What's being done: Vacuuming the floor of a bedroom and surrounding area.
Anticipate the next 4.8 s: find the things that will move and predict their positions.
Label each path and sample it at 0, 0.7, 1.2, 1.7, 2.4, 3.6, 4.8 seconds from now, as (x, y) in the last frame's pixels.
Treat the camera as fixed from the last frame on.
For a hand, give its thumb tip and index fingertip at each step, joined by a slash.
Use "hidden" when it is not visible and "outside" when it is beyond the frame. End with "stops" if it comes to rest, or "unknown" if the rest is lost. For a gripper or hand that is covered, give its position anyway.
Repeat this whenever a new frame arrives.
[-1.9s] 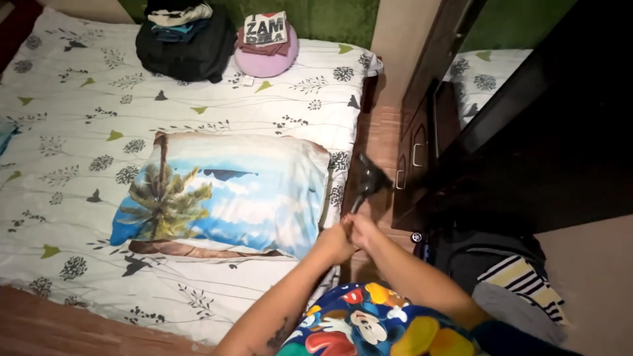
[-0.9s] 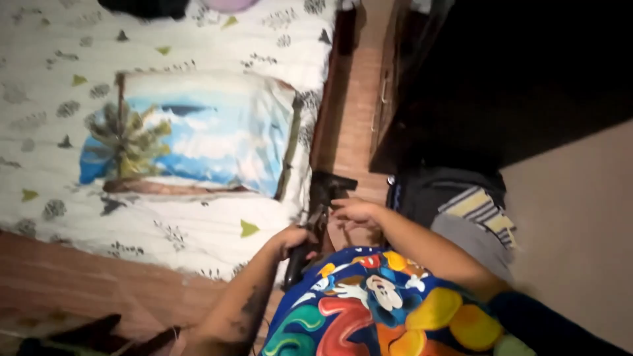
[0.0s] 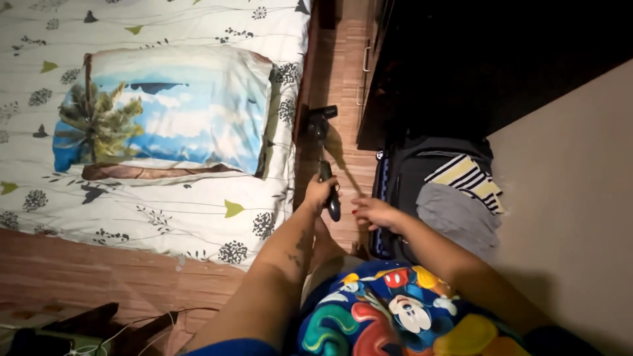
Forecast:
black corded stick vacuum cleaner: (321, 148) (316, 163) (331, 214) (341, 209) (317, 251) (315, 282) outside
left hand: (336, 177)/(331, 175) (319, 190)/(312, 195) (320, 262)/(317, 264) (352, 239)/(352, 242) (297, 289)/(296, 282) (328, 322)/(316, 316) outside
right hand: (354, 214)/(351, 203) (353, 224)/(349, 214) (336, 242)/(333, 229) (342, 238)/(344, 224) (320, 306)/(322, 287) outside/(327, 339) outside/(363, 344)

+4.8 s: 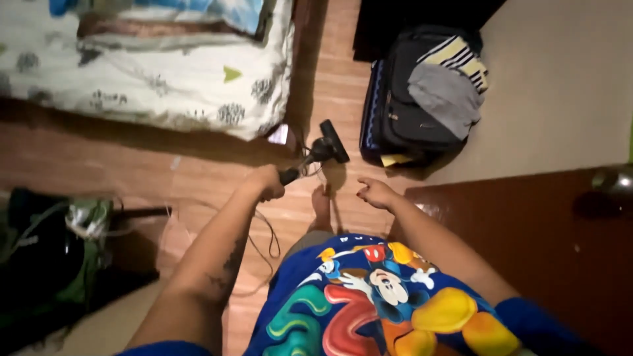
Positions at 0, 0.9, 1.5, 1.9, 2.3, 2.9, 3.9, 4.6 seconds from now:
black corded stick vacuum cleaner: (313, 157) (360, 216) (288, 210) (241, 230) (248, 254) (266, 324) outside (238, 343)
left hand: (276, 190)/(274, 192) (303, 229)/(317, 222) (220, 217)/(229, 213) (200, 255)/(204, 248) (246, 270)/(231, 273) outside outside outside/(273, 354)
right hand: (359, 194)/(358, 179) (361, 233)/(365, 219) (336, 234)/(339, 220) (313, 226)/(314, 212) (320, 231)/(318, 216) (290, 279)/(283, 267) (262, 345)/(247, 336) (263, 272)/(251, 269)

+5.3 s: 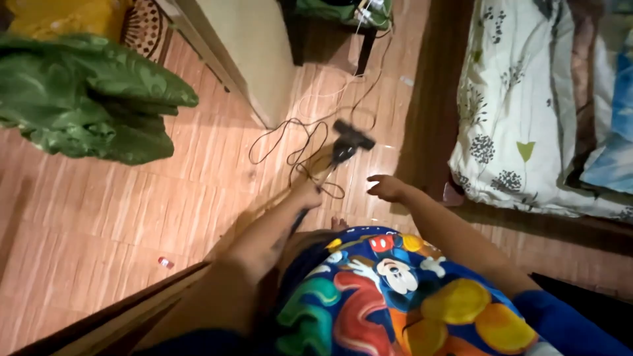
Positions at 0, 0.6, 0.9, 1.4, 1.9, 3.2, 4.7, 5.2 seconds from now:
black corded stick vacuum cleaner: (334, 161) (320, 174) (270, 211) (287, 198) (286, 162) (265, 146) (329, 46) (331, 89)
left hand: (319, 196)/(319, 192) (296, 211)/(289, 209) (254, 246)/(253, 250) (284, 226)/(270, 229) (279, 195)/(275, 193) (251, 172)/(247, 179) (332, 69)/(330, 72) (321, 130)/(326, 108)
right hand: (368, 194)/(368, 181) (340, 191)/(336, 177) (331, 192)/(327, 178) (344, 191)/(341, 177) (350, 189)/(347, 175) (316, 143)/(318, 130) (379, 95)/(375, 84) (368, 107)/(364, 97)

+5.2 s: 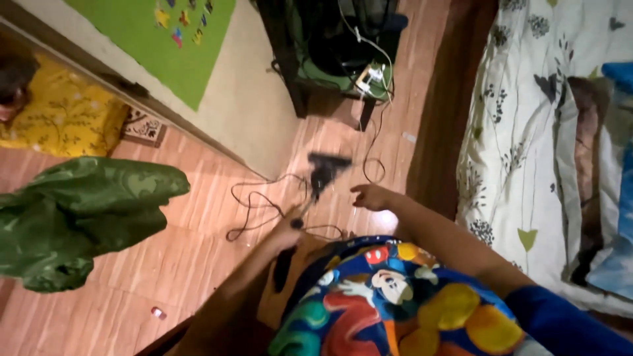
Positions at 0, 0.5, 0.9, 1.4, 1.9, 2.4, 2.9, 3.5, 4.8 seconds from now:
black corded stick vacuum cleaner: (315, 190) (306, 197) (322, 178) (325, 173) (326, 142) (311, 141) (310, 135) (291, 140) (291, 149)
left hand: (302, 234)/(309, 208) (296, 225)/(295, 226) (314, 214)/(313, 213) (319, 215)/(318, 211) (334, 168)/(330, 168) (315, 158)/(313, 144) (296, 161)/(304, 143) (277, 162)/(283, 129) (289, 176)/(279, 157)
right hand: (354, 205)/(351, 190) (346, 203)/(343, 187) (351, 201)/(348, 185) (364, 197)/(362, 181) (354, 188)/(355, 172) (340, 179)/(341, 163) (340, 175)/(342, 159) (333, 174)/(335, 158) (333, 183)/(333, 166)

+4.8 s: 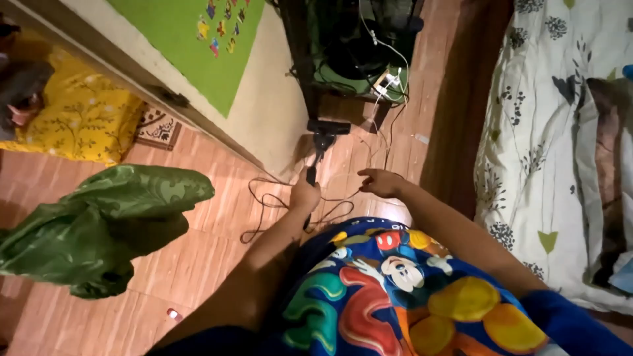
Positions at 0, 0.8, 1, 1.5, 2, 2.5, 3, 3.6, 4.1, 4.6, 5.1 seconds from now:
black corded stick vacuum cleaner: (318, 156) (316, 171) (320, 185) (338, 158) (335, 154) (334, 132) (340, 123) (334, 127) (348, 129) (345, 132) (351, 116)
left hand: (317, 183)/(306, 163) (312, 197)/(311, 196) (309, 218)/(311, 207) (331, 188)/(330, 180) (335, 183)/(328, 173) (331, 165)/(326, 152) (338, 157)/(324, 150) (332, 163)/(325, 157) (349, 169)/(341, 163) (341, 169)/(338, 170) (357, 143)/(345, 142)
right hand: (361, 189)/(359, 172) (366, 194)/(365, 177) (368, 192)/(368, 175) (367, 192)/(368, 175) (376, 189)/(375, 173) (375, 184)/(377, 167) (349, 179)/(349, 158) (347, 188)/(343, 172) (352, 186)/(347, 166) (333, 195)/(344, 150) (348, 178)/(359, 143)

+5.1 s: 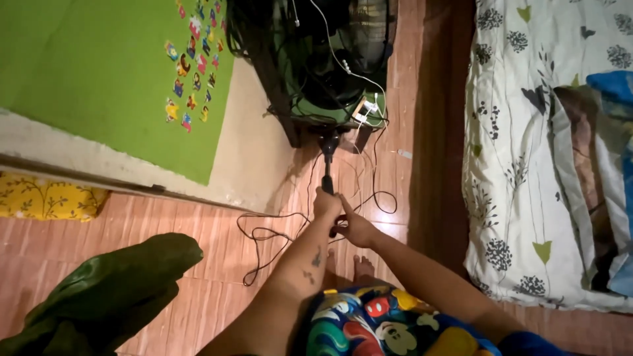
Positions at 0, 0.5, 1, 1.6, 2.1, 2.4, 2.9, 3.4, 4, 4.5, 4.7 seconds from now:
black corded stick vacuum cleaner: (327, 166) (321, 207) (322, 188) (327, 267) (336, 301) (340, 292) (330, 259) (314, 227) (313, 229) (310, 223) (315, 230)
left hand: (337, 193)/(325, 192) (328, 241)/(317, 238) (326, 222)/(316, 217) (337, 305)/(324, 304) (358, 328)/(353, 332) (358, 322)/(358, 326) (341, 284)/(334, 278) (326, 259)/(313, 251) (326, 250)/(313, 243) (315, 254)/(306, 245) (330, 261)/(316, 256)
right hand: (333, 231)/(339, 193) (328, 276)/(321, 227) (326, 271)/(332, 222) (364, 321)/(341, 278) (389, 348)/(358, 308) (385, 334)/(359, 293) (370, 313)/(347, 273) (343, 294)/(328, 255) (341, 294)/(329, 257) stops

